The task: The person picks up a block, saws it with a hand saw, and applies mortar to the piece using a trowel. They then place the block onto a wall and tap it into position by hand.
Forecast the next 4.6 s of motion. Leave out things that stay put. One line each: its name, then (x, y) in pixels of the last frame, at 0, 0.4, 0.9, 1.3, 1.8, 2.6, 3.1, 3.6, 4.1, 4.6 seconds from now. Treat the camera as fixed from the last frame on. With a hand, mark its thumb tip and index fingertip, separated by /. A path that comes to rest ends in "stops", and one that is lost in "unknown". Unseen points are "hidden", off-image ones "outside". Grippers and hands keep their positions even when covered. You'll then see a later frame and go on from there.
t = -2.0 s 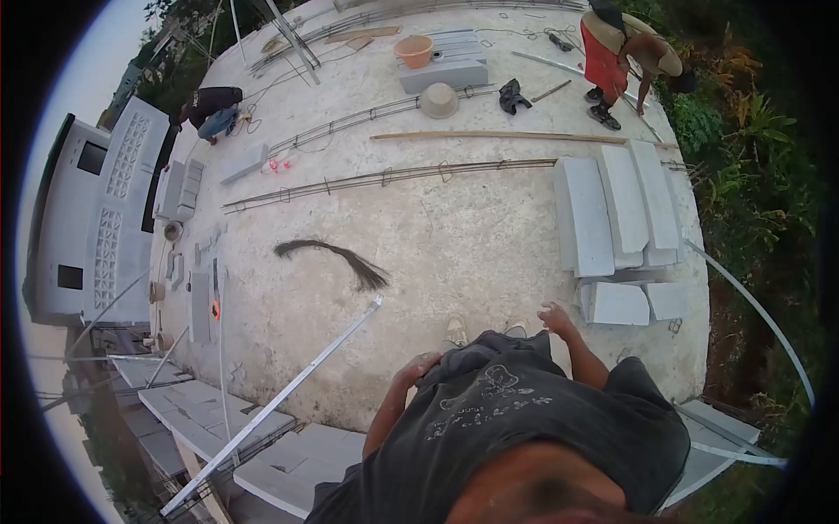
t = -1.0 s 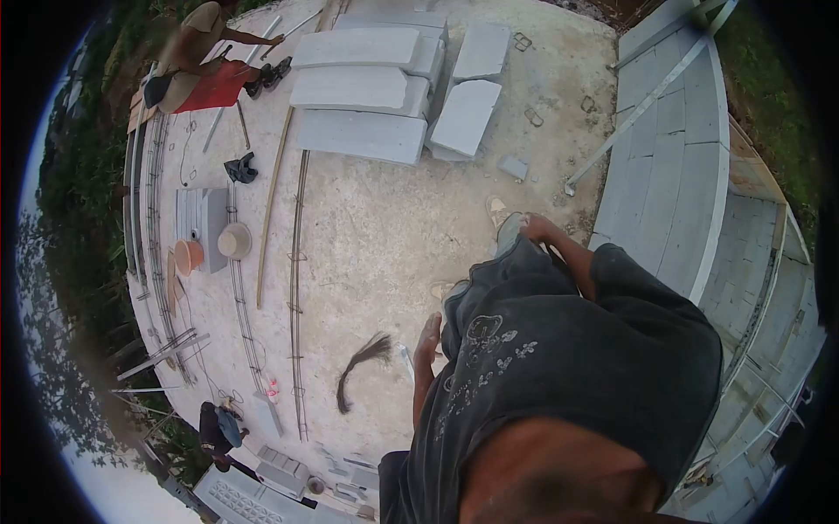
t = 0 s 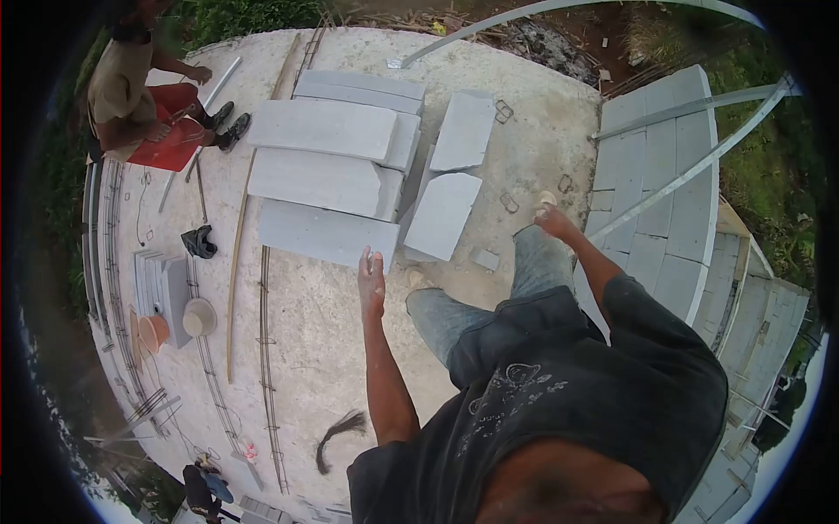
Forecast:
grey cut concrete block: (464, 131) (464, 131) (473, 142) (506, 183) (516, 204) (495, 186) stops
grey concrete block with chipped end: hidden hidden (471, 118) (471, 118) (471, 118) (493, 127) (517, 176) (517, 176) hidden hidden
grey concrete block with broken corner: (442, 216) (442, 216) (442, 216) (442, 216) (442, 216) (442, 216) (442, 216) (447, 211) (521, 174) (510, 168)
left hand: (378, 253)/(368, 249) (422, 161)/(418, 171) (447, 127)/(434, 139) (492, 145)/(475, 143) (514, 156)/(502, 147) (500, 125)/(477, 129) (510, 185)/(501, 192) (420, 233)/(422, 245) (503, 150)/(487, 153) (465, 114)/(454, 120)
right hand: (535, 218)/(536, 206) (486, 114)/(491, 101) (501, 116)/(509, 117) (541, 162)/(543, 173) (542, 194)/(540, 214) (512, 118)/(509, 131) (526, 159)/(533, 154) (467, 183)/(476, 176) (556, 188)/(558, 199) (529, 132)/(533, 126)

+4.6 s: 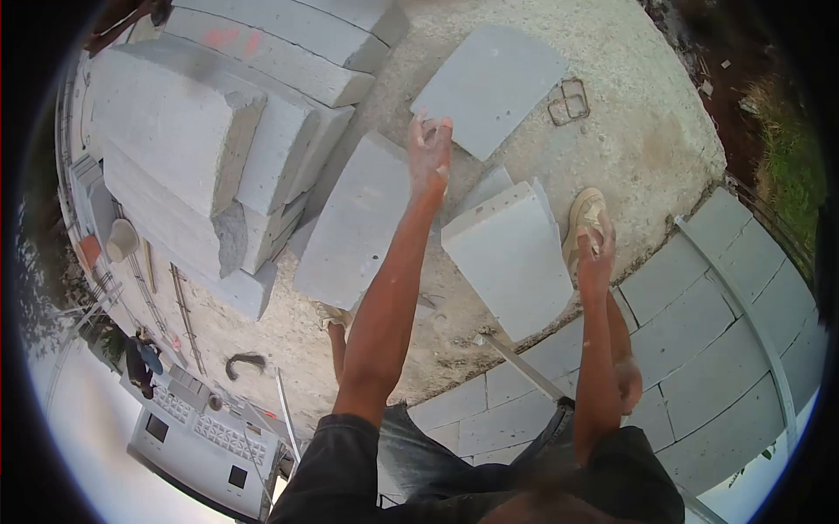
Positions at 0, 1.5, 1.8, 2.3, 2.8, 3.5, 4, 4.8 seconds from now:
left hand: (450, 119)/(426, 110) (359, 482)/(347, 458) (350, 471)/(345, 453) (354, 492)/(349, 461) (263, 459)/(274, 449) (293, 488)/(308, 480) (208, 461)/(223, 454) (193, 448)/(201, 445)
right hand: (582, 231)/(602, 213) (462, 452)/(487, 410) (406, 483)/(392, 436) (478, 479)/(468, 438) (116, 447)/(95, 425) (198, 429)/(192, 413) (136, 384)/(133, 372) (148, 397)/(147, 387)

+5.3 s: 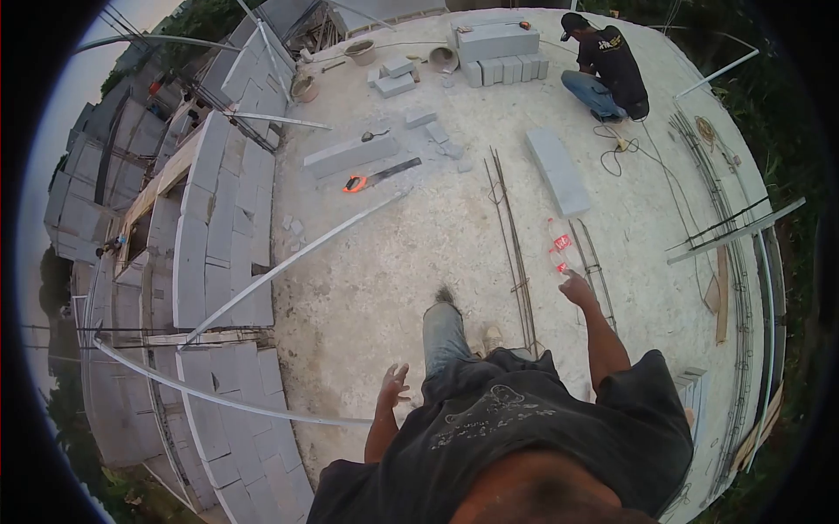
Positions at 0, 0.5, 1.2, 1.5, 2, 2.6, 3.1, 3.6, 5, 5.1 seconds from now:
left hand: (410, 365)/(397, 365) (374, 187)/(370, 205) (414, 119)/(405, 133) (397, 115)/(390, 133) (420, 168)/(418, 187) (446, 231)/(448, 250) (408, 186)/(411, 203) (408, 197)/(413, 216) (473, 402)/(485, 389) (473, 415)/(482, 401)
right hand: (560, 288)/(563, 274) (504, 207)/(508, 199) (501, 68)/(503, 67) (464, 73)/(462, 73) (396, 97)/(386, 97) (426, 133)/(428, 136) (410, 141)/(398, 148) (362, 169)/(356, 179) (346, 475)/(346, 480) (359, 481)/(359, 484)

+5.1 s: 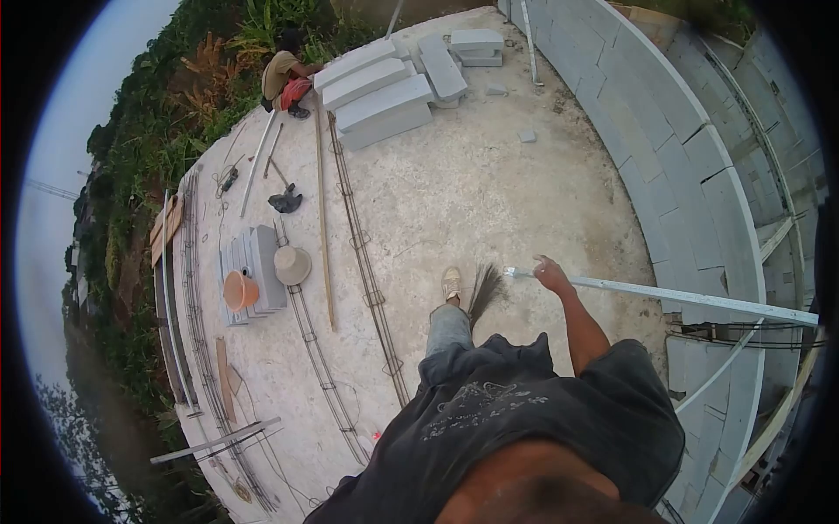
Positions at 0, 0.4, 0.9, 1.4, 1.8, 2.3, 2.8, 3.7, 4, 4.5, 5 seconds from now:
left hand: (414, 393)/(410, 396) (353, 141)/(347, 143) (381, 160)/(373, 169) (362, 137)/(363, 152) (350, 154)/(351, 169) (392, 114)/(395, 129) (396, 161)/(404, 180) (401, 321)/(419, 322) (423, 398)/(441, 387) (470, 521)/(485, 512) outside
right hand: (536, 271)/(536, 257) (523, 265)/(526, 256) (495, 101)/(493, 100) (429, 95)/(422, 95) (388, 89)/(385, 93) (357, 89)/(353, 96) (355, 137)/(347, 152) (327, 297)/(326, 311) (321, 417)/(326, 431) (366, 463)/(368, 468) outside

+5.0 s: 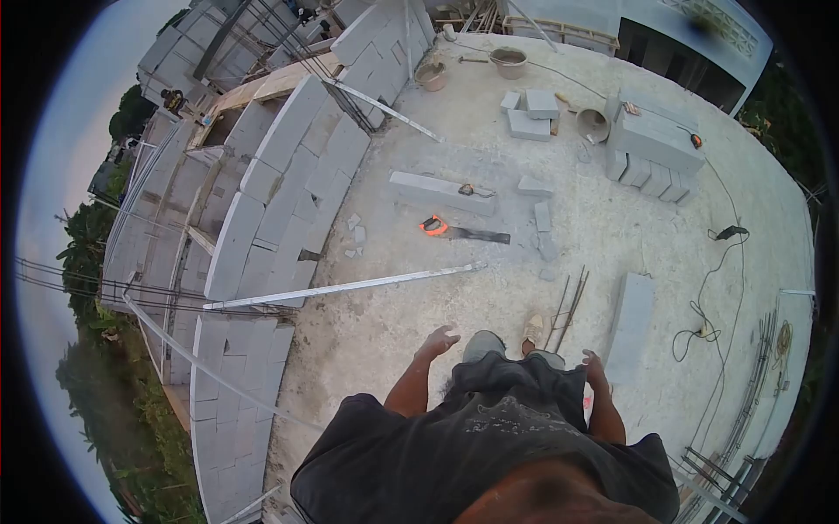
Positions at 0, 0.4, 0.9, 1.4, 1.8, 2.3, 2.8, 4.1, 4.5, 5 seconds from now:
left hand: (460, 337)/(450, 325) (466, 281)/(454, 287) (483, 114)/(475, 120) (546, 148)/(546, 157) (544, 118)/(536, 137) (522, 95)/(511, 110) (452, 75)/(442, 86) (503, 55)/(496, 62) (520, 85)/(516, 95) (538, 90)/(531, 101)
right hand: (577, 367)/(585, 352) (583, 207)/(583, 189) (606, 190)/(608, 183) (612, 110)/(609, 105) (598, 97)/(593, 92) (597, 111)/(596, 110) (538, 71)/(537, 67) (554, 66)/(556, 69) (560, 85)/(563, 92) (563, 89)/(565, 97)

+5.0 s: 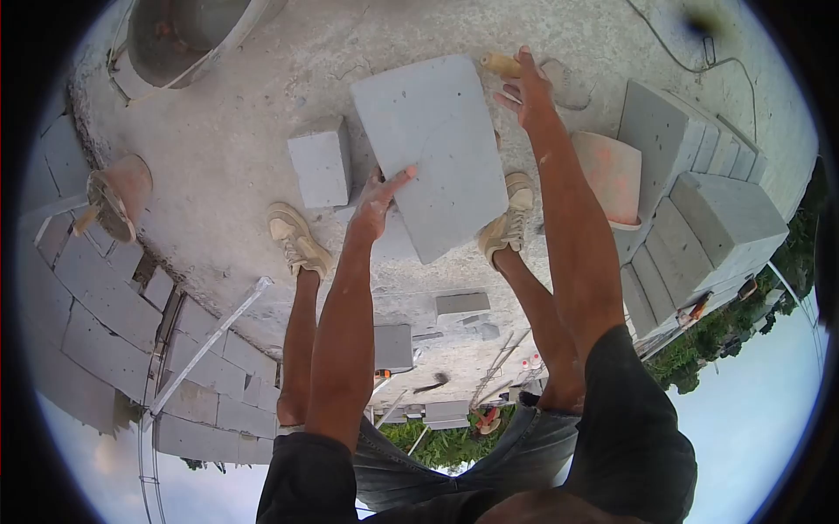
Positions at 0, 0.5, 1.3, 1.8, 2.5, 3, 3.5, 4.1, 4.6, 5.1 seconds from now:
grey rectangular concrete block: (430, 152) (395, 213) outside outside outside outside outside outside outside outside
trowel with wooden handle: (535, 75) (611, 294) hidden hidden (130, 520) outside outside outside outside hidden
left hand: (415, 172)/(395, 164) (394, 246)/(367, 234) outside outside outside outside outside outside outside outside
right hand: (521, 50)/(517, 61) (594, 386)/(599, 335) unknown

